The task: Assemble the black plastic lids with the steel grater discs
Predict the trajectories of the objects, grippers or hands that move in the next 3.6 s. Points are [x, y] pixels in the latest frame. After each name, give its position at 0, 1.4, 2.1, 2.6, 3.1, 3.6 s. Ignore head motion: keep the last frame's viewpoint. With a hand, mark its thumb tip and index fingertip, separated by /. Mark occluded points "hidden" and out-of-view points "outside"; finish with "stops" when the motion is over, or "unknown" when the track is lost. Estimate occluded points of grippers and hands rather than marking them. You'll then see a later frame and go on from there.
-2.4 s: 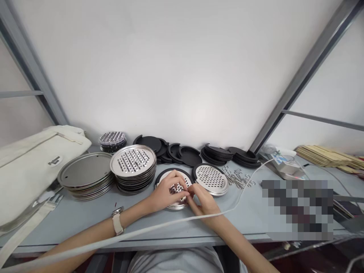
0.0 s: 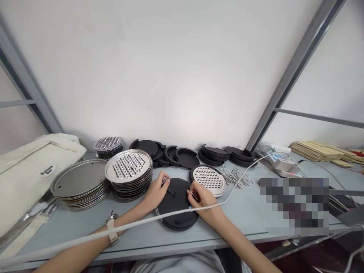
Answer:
black lid with steel grater disc: [177, 203] [176, 198] [177, 196] [176, 192] [177, 183] [176, 186]
small metal wire clip: hidden hidden [184, 171] [176, 170] stops
left hand: [168, 179]/[170, 179] [178, 200]/[183, 185] [170, 198]/[189, 193] [176, 198]/[187, 189] [184, 192]/[188, 185] [179, 192]/[184, 190]
right hand: [190, 191]/[193, 196] [189, 200]/[194, 204] [188, 175]/[184, 175] [178, 170]/[175, 172] [180, 170]/[175, 170] [181, 172]/[177, 172]

